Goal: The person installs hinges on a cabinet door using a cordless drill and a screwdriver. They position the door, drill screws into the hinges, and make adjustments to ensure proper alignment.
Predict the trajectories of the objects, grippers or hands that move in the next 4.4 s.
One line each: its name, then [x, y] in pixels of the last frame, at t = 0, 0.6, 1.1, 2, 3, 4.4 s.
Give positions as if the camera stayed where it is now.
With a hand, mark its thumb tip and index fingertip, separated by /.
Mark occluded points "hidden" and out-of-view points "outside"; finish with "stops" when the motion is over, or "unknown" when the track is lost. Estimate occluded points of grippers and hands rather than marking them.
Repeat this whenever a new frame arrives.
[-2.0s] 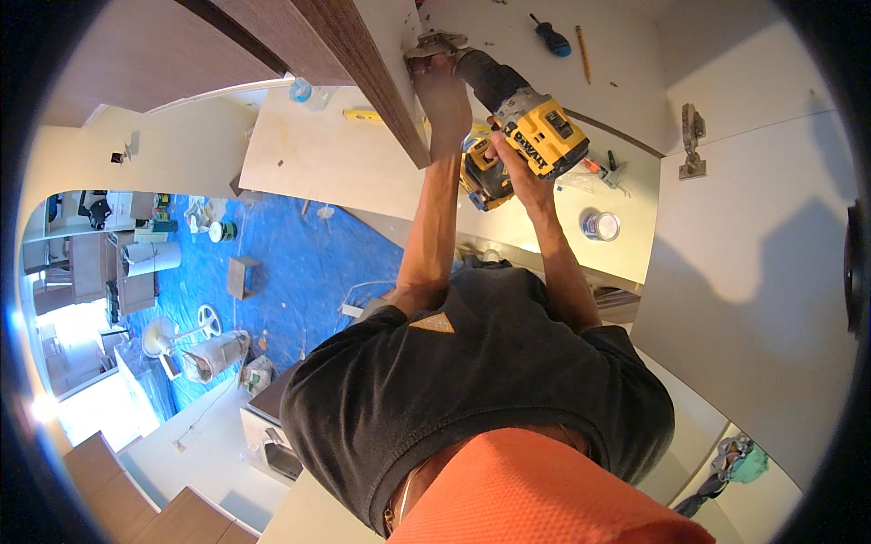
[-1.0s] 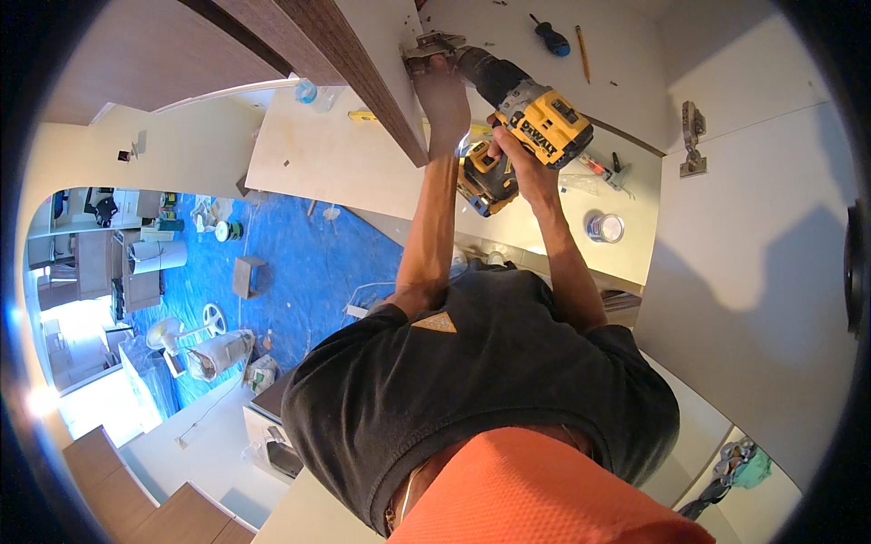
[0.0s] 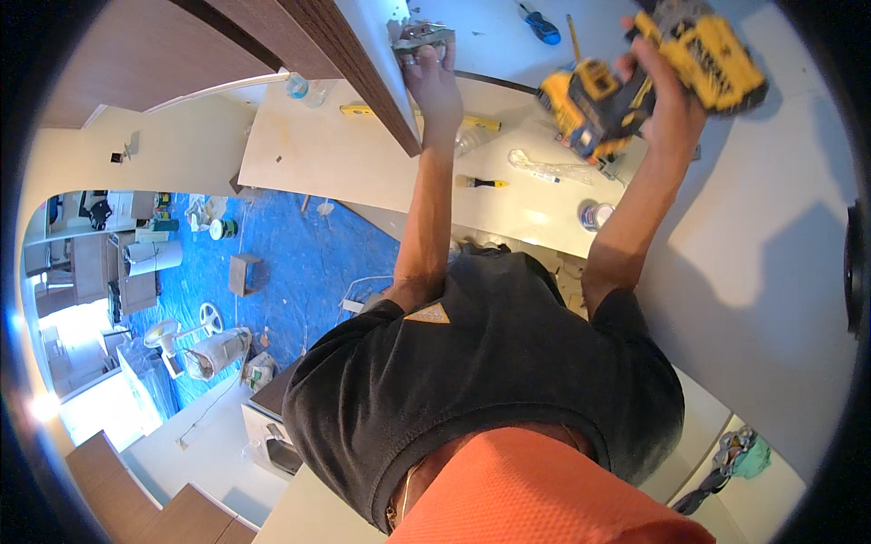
yellow and black cordless drill: [656, 79] [633, 19] [642, 11] stops
blue and black stubby screwdriver: [540, 26] [540, 26] [540, 26] [540, 26] [540, 26] [457, 8]
white cabinet door with wood-grain front: [365, 57] [356, 53] [353, 56] [343, 30] [285, 44] [336, 43]
left hand: [427, 51]/[407, 32] [417, 55]/[413, 37] [414, 56]/[416, 42] [428, 103]/[371, 66] [381, 109]/[365, 99] [390, 100]/[367, 89]
right hand: [638, 46]/[633, 29] outside [595, 26]/[641, 21] [437, 36]/[430, 31] [425, 5]/[410, 2] [462, 18]/outside

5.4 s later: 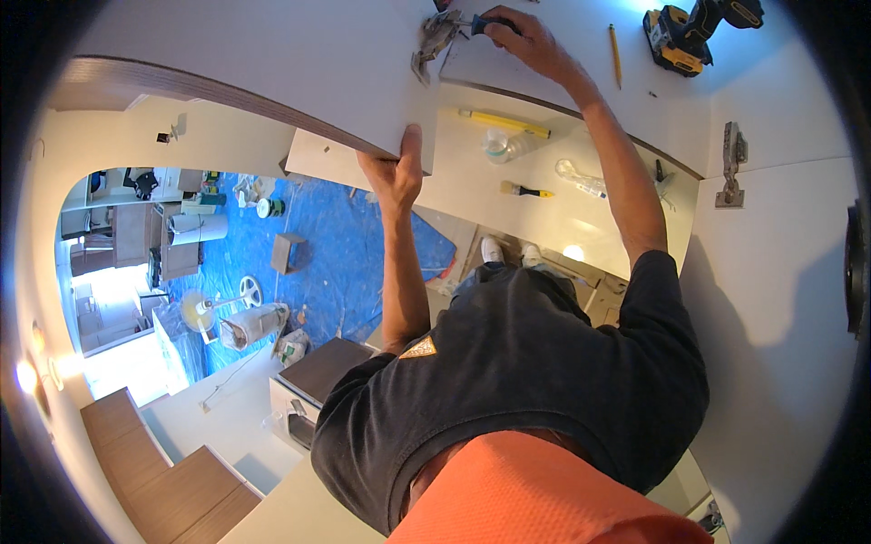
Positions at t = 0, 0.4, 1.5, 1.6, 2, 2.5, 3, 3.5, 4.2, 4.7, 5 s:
blue and black stubby screwdriver: [491, 24] [491, 28] [477, 12] [482, 15] [482, 20] [482, 15] [480, 11] [489, 11] [478, 15] [488, 17] [478, 21]
white cabinet door with wood-grain front: [293, 57] [281, 56] [259, 61] [255, 57] [247, 53] [248, 62] [253, 63] [260, 54] [274, 55] [264, 44] [261, 47]
right hand: [487, 28]/[487, 29] [482, 35]/[481, 41] [478, 20]/[471, 4] [482, 24]/[474, 6] [474, 27]/[475, 29] [470, 26]/[467, 15] [463, 12]/[472, 24] outside/[479, 3] [479, 23]/[487, 13] [485, 18]/[487, 13] [480, 33]/[486, 30]

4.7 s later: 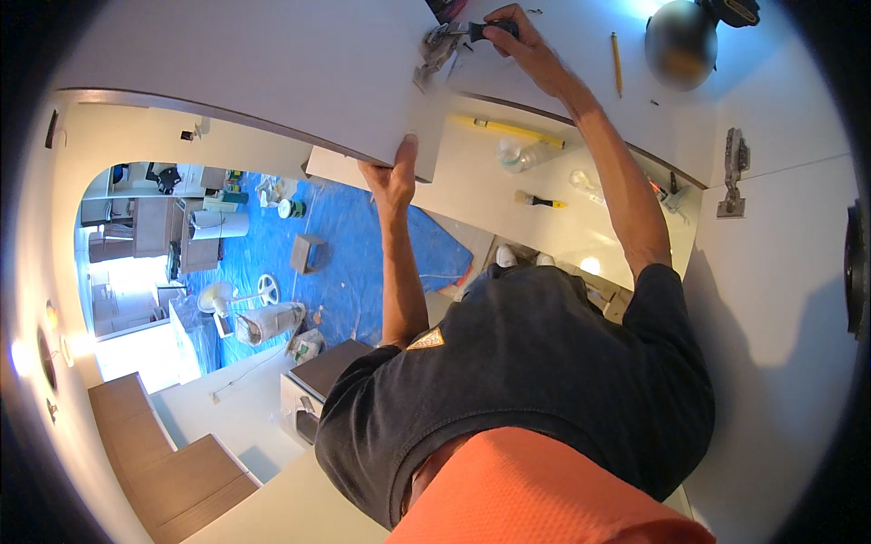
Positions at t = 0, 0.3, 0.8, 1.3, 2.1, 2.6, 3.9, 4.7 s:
blue and black stubby screwdriver: [490, 30] [483, 33] [489, 31] [486, 33] [490, 33] [496, 41] [446, 34] [531, 60]
white cabinet door with wood-grain front: [279, 57] [276, 61] [274, 61] [307, 64] [299, 62] [292, 60] [314, 65] [264, 63]
right hand: [488, 31]/[491, 26] [485, 45]/[492, 42] [479, 44]/[478, 36] [485, 28]/[487, 31] [493, 23]/[489, 34] [484, 52]/[484, 33] [447, 38]/[455, 13] [485, 38]/[487, 9]

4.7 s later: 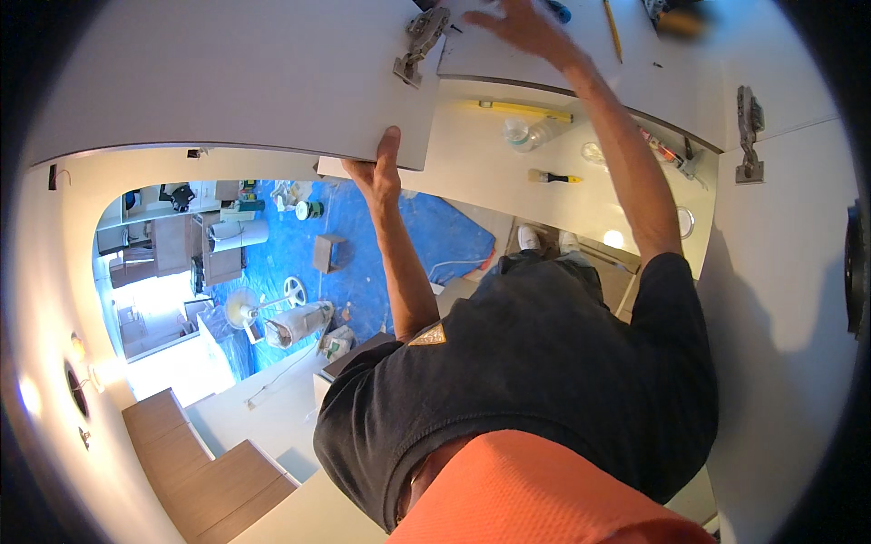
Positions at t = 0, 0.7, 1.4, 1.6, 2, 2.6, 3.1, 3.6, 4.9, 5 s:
blue and black stubby screwdriver: [558, 11] [558, 11] [558, 11] [558, 11] [528, 16] [553, 16] stops
white cabinet door with wood-grain front: [245, 79] [239, 93] [238, 109] [243, 109] [226, 89] [238, 74] [276, 61] [296, 31] [331, 40] [333, 41]
left hand: [390, 130]/[378, 124] [384, 138]/[357, 120] [374, 152]/[350, 128] [375, 151]/[345, 128] [383, 143]/[358, 127] [382, 133]/[359, 116] [387, 128]/[378, 123] [394, 128]/[386, 122] [395, 128]/[393, 129] [396, 128]/[393, 129]
right hand: [469, 17]/outside [435, 29]/[427, 10] [437, 27]/[427, 6] [437, 33]/[435, 11] [522, 24]/[522, 3] outside [459, 35]/[467, 25] unknown

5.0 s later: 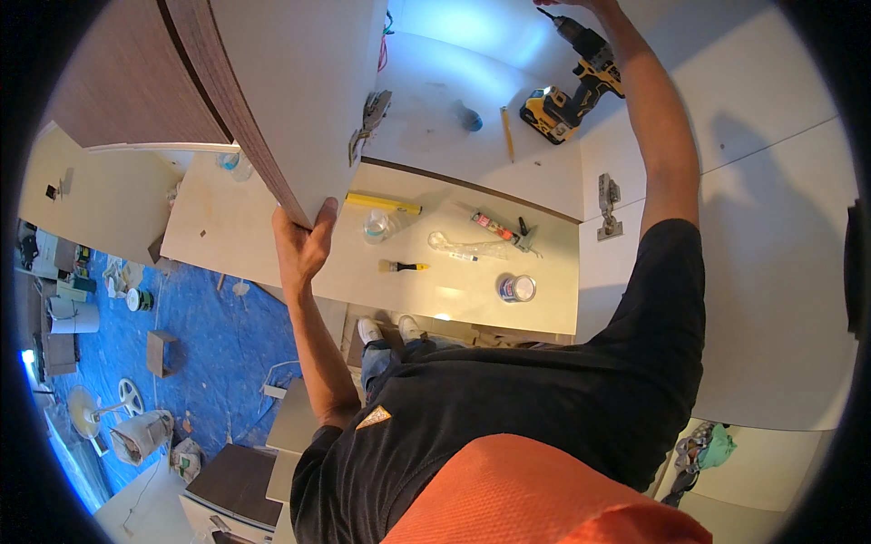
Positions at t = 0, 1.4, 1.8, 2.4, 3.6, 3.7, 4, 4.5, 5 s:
white cabinet door with wood-grain front: [295, 88] [280, 113] [205, 123] [219, 120] [205, 120] [206, 120] [199, 112] [181, 101] [167, 62]
left hand: [329, 201]/[322, 202] [328, 202]/[316, 193] [306, 211]/[274, 180] [299, 219]/[266, 183] [295, 227]/[261, 185] [296, 228]/[262, 185] [290, 221]/[256, 183] [288, 216]/[254, 192] [294, 213]/[259, 188]
right hand: outside outside [377, 109]/[367, 96] [376, 109]/[368, 97] [377, 114]/[368, 102] [376, 114]/[367, 102] [387, 107]/[389, 86] [571, 130]/[603, 128] [576, 76]/[585, 66]

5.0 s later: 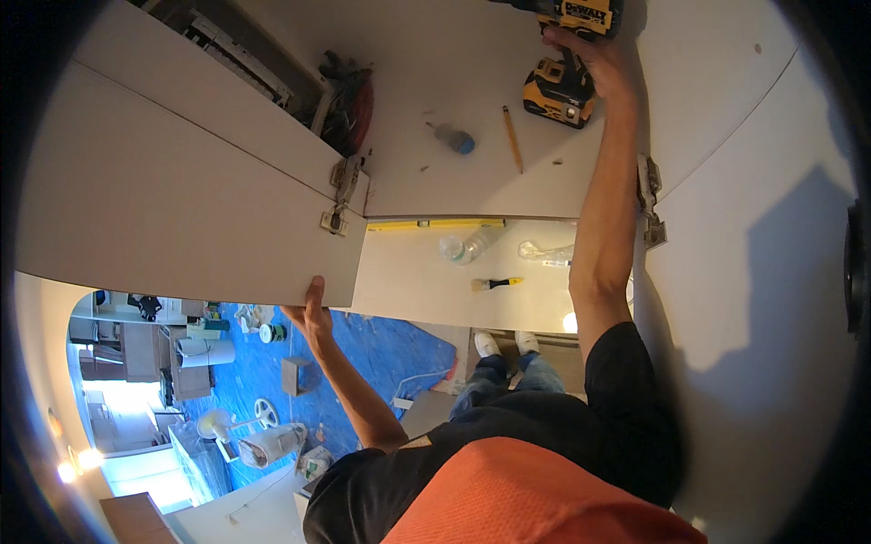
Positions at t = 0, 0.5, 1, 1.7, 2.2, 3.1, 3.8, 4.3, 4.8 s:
yellow and black cordless drill: [568, 57] [563, 88] [536, 137] [494, 215] [476, 218] [470, 216] stops
white cabinet door with wood-grain front: [177, 211] [200, 230] [206, 237] [209, 247] stops
left hand: [319, 281]/[289, 266] [316, 282]/[293, 267] [316, 280]/[286, 263] [313, 290]/[274, 268] [314, 290]/[278, 268] [312, 292]/[275, 268] [315, 291]/[308, 286] stops
right hand: [551, 34]/[568, 15] [547, 33]/[549, 27] unknown

